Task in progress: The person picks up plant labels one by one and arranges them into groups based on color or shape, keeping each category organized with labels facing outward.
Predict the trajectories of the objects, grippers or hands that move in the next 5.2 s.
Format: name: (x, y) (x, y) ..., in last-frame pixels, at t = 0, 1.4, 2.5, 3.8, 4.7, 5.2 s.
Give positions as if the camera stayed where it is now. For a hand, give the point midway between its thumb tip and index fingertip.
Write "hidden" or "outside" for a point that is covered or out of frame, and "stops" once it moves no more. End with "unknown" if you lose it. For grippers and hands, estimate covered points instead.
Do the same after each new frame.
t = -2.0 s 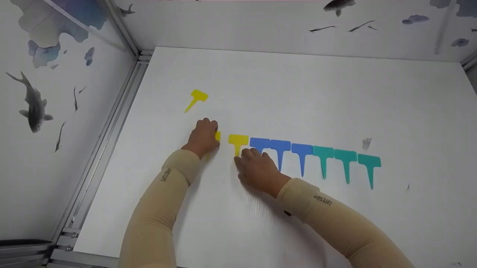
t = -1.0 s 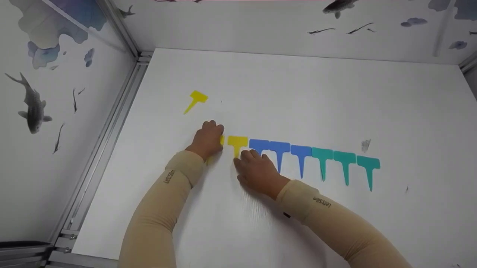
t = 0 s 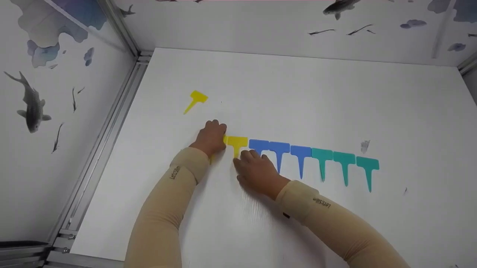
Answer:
left hand: (227, 140) (227, 142) (211, 129) (192, 118) (192, 112) (195, 109)
right hand: (239, 169) (240, 169) (231, 168) (217, 168) stops

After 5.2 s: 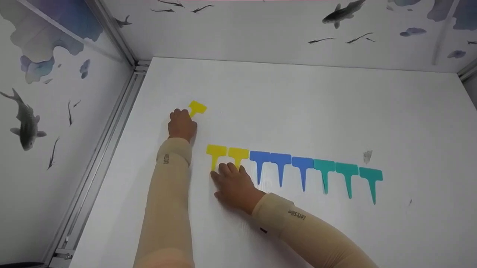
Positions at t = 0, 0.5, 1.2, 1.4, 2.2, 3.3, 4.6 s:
yellow T-shaped plant label: (196, 110) (196, 109) (198, 112) (199, 113) (200, 115) (195, 117) (191, 127)
left hand: (194, 120) (196, 117) (198, 117) (197, 117) (196, 119) (192, 122) (186, 132)

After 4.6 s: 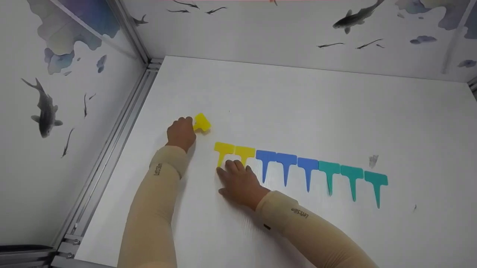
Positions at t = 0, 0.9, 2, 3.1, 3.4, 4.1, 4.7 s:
yellow T-shaped plant label: (200, 124) (198, 133) (199, 147) (199, 150) stops
left hand: (194, 129) (194, 139) (196, 152) (203, 150) (207, 149) stops

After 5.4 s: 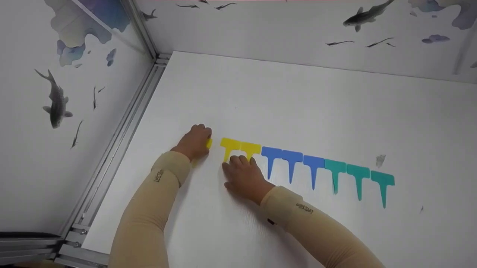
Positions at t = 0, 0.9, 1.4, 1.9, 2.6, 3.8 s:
yellow T-shaped plant label: (201, 145) (205, 142) (207, 142) stops
left hand: (214, 144) (217, 141) (219, 141) (222, 140) stops

